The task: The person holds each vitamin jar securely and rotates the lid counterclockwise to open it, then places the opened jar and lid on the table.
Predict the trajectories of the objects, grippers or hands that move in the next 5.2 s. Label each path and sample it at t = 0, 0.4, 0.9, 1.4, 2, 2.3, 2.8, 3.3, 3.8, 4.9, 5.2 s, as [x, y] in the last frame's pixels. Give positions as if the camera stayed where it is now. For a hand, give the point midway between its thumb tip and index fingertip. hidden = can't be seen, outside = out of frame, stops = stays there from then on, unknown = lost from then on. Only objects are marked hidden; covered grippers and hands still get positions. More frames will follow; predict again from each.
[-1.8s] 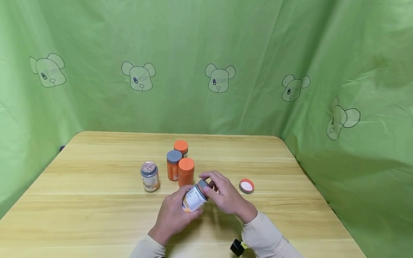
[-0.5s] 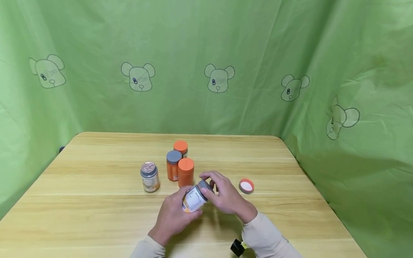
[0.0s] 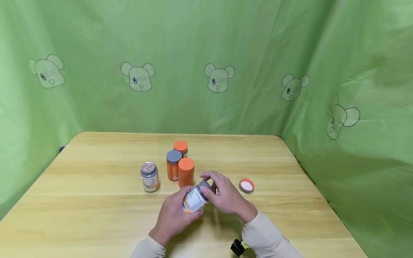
gray vitamin jar with white label: [195, 199] [194, 198] [194, 198] [195, 199] [194, 199] [195, 200] [194, 198] [194, 198] [194, 199] [183, 191] [180, 192]
gray lid with orange and white interior: [205, 188] [205, 188] [205, 187] [205, 187] [205, 187] [206, 188] [206, 186] [206, 186] [207, 186] [223, 175] [226, 173]
left hand: [208, 200] [208, 199] [208, 199] [208, 199] [208, 199] [208, 200] [207, 198] [207, 199] [208, 198] [197, 189] [195, 191]
right hand: [210, 181] [211, 182] [211, 182] [210, 181] [211, 182] [211, 182] [211, 182] [211, 183] [212, 182] [228, 171] [230, 171]

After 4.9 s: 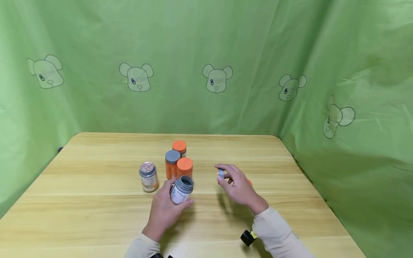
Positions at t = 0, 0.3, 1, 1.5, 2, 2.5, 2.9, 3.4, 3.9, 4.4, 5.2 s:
gray vitamin jar with white label: [181, 191] [179, 191] [174, 191] [169, 190] [166, 186] [164, 183] [160, 181] stops
gray lid with orange and white interior: [221, 174] [224, 173] [232, 170] [235, 167] [237, 166] [238, 168] [239, 169] [239, 170] stops
gray jar with foil seal: [148, 177] [148, 177] [148, 177] [148, 177] [148, 177] [146, 173] [144, 171] stops
left hand: [196, 189] [193, 190] [188, 191] [183, 188] [180, 185] [176, 181] [172, 179] [170, 178] [170, 177] [169, 176] [183, 172]
right hand: [226, 171] [228, 171] [240, 170] [246, 170] [249, 171] [250, 172] [251, 174] [250, 174] [251, 175] [250, 175] [222, 166]

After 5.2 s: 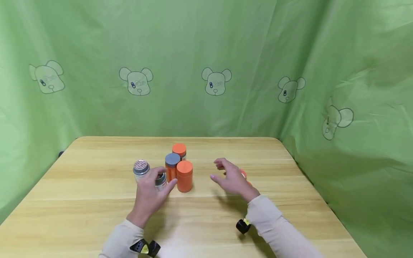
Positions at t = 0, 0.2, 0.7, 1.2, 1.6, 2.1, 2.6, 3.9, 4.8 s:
plain orange vitamin jar: [185, 179] [185, 179] [185, 179] [184, 179] [186, 179] [193, 183] [192, 190] [191, 198] [192, 199]
orange lid with white liner: [185, 167] [185, 167] [185, 167] [184, 167] [186, 168] [196, 172] [202, 178] [201, 186] [201, 186]
left hand: [183, 175] [188, 178] [186, 181] [189, 186] [192, 189] [194, 192] [199, 194] [201, 197] [202, 198]
right hand: [222, 168] [212, 170] [198, 169] [193, 168] [195, 169] [201, 170] [204, 177] [204, 183] [205, 185]

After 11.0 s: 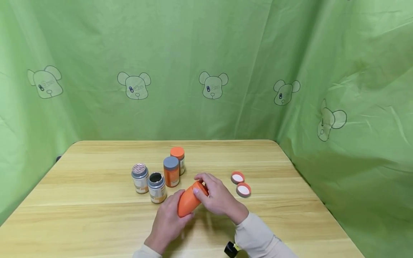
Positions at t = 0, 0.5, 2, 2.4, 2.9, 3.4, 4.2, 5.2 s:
orange lid with white liner: [200, 188] [201, 189] [201, 189] [201, 188] [201, 188] [201, 189] [201, 189] [209, 181]
left hand: [199, 200] [200, 201] [199, 200] [199, 201] [199, 200] [199, 201] [199, 201] [191, 201]
right hand: [204, 183] [204, 184] [203, 184] [202, 183] [203, 183] [202, 184] [203, 184] [214, 178]

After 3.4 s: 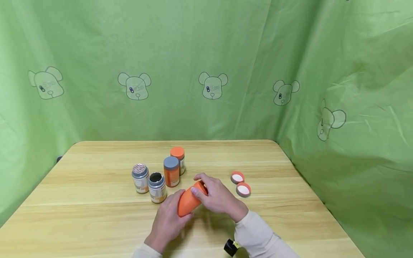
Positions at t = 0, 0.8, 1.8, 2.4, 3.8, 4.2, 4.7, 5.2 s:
plain orange vitamin jar: [188, 201] [188, 201] [182, 199] [162, 198] [141, 194] stops
orange lid with white liner: [201, 188] [201, 188] [209, 181] [226, 173] [235, 165] [232, 167] [225, 170] [225, 178]
left hand: [199, 200] [199, 201] [191, 201] [173, 200] [154, 195] stops
right hand: [202, 183] [203, 184] [213, 178] [232, 173] [246, 168] [243, 169] [237, 173] [238, 182]

